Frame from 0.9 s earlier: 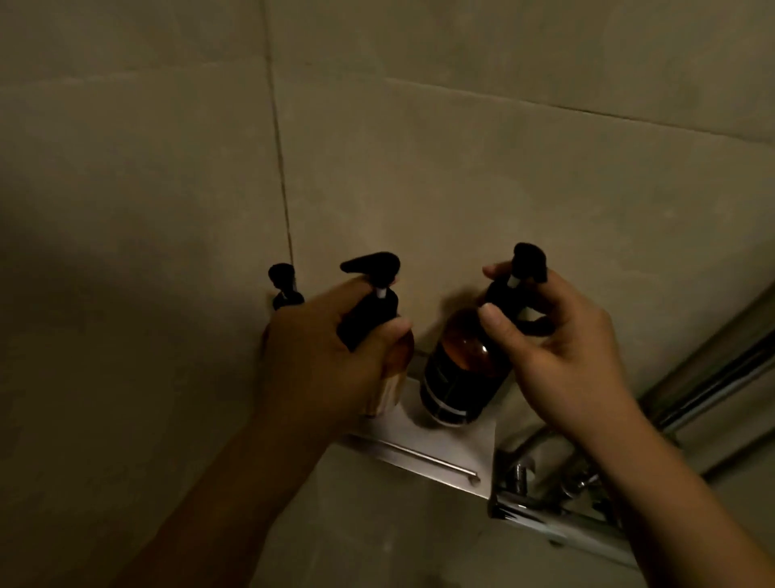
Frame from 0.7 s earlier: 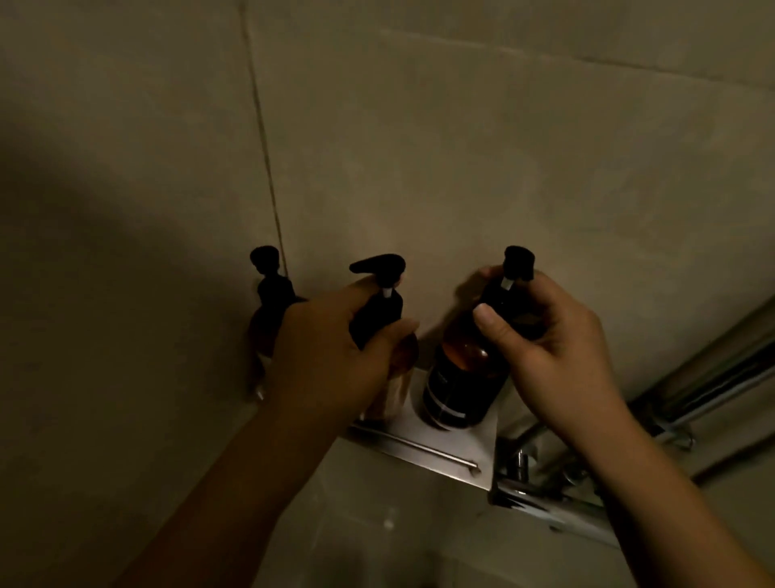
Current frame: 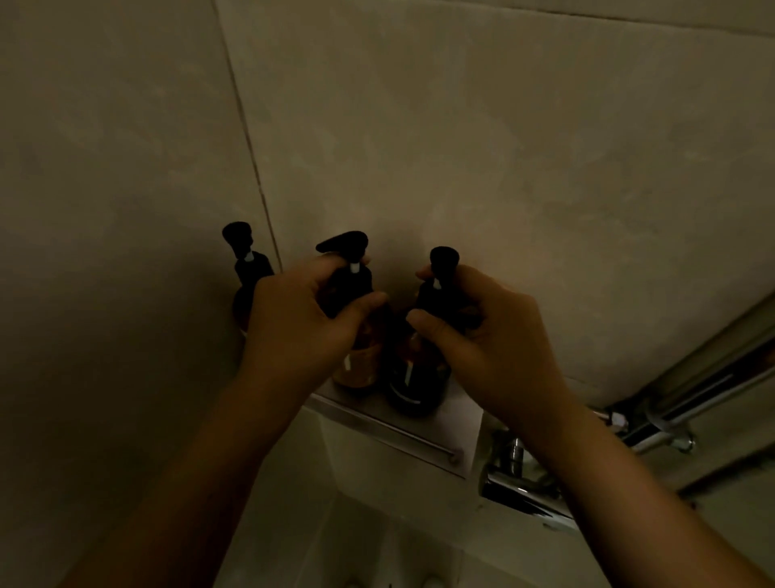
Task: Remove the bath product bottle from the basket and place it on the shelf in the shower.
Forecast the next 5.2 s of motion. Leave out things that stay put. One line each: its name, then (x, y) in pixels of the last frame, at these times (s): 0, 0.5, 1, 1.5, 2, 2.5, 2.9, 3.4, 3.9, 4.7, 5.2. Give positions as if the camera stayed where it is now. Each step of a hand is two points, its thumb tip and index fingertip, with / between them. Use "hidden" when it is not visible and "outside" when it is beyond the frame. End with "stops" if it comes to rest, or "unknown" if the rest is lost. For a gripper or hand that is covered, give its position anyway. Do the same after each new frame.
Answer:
amber pump bottle with yellow label: (356, 332) (351, 334) (349, 332) (349, 332) (349, 332) (349, 332) (352, 327) (346, 330) (343, 332) stops
amber pump bottle with black label: (423, 349) (412, 356) (417, 359) (422, 361) (415, 361) (413, 361) (417, 359) (411, 362) (409, 357) stops
amber pump bottle with white label: (251, 306) (251, 306) (251, 306) (251, 306) (251, 306) (251, 306) (251, 306) (251, 306) (251, 306) (282, 308) (286, 304)
left hand: (382, 294)/(370, 252) (375, 312)/(349, 258) (344, 407)/(321, 352) (377, 399)/(333, 329) (371, 440)/(322, 351) (320, 383)/(287, 304) (366, 331)/(332, 278) (363, 351)/(319, 283) (346, 347)/(314, 274) (292, 305)/(260, 273) (287, 306)/(258, 258)
right hand: (417, 309)/(424, 269) (407, 337)/(420, 288) (408, 397)/(445, 320) (374, 393)/(442, 323) (382, 391)/(446, 323) (373, 393)/(435, 334) (380, 390)/(435, 330) (367, 401)/(431, 322) (373, 393)/(432, 325) (370, 398)/(452, 319) (376, 394)/(450, 323)

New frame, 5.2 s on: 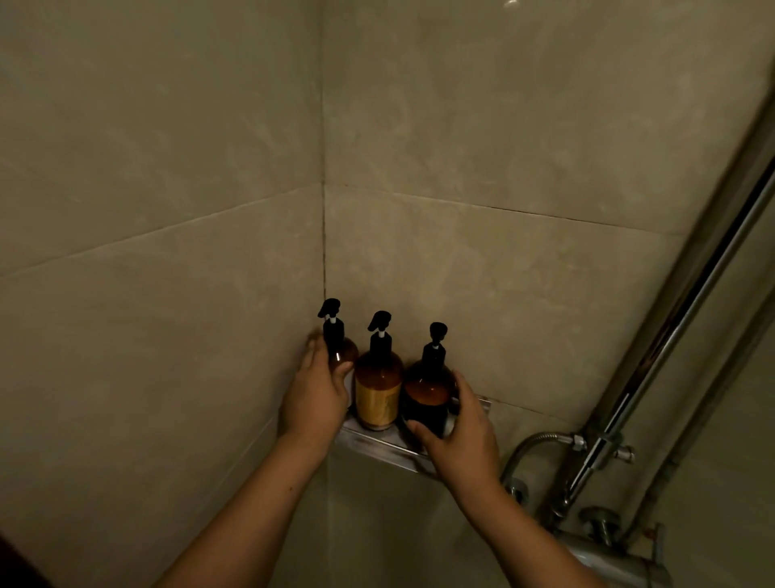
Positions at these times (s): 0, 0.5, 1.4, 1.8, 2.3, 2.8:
amber pump bottle with black label: (429, 393) (428, 394) (428, 394) (428, 394) (424, 393) (436, 407)
left hand: (344, 360)/(324, 329) (339, 369)/(317, 332) (389, 433)/(370, 380) (390, 434)/(371, 377) (387, 436)/(370, 378) (354, 447)/(348, 402)
right hand: (407, 424)/(454, 371) (408, 421)/(456, 372) (408, 422)/(455, 372) (408, 425)/(454, 373) (398, 435)/(455, 373) (358, 466)/(385, 390)

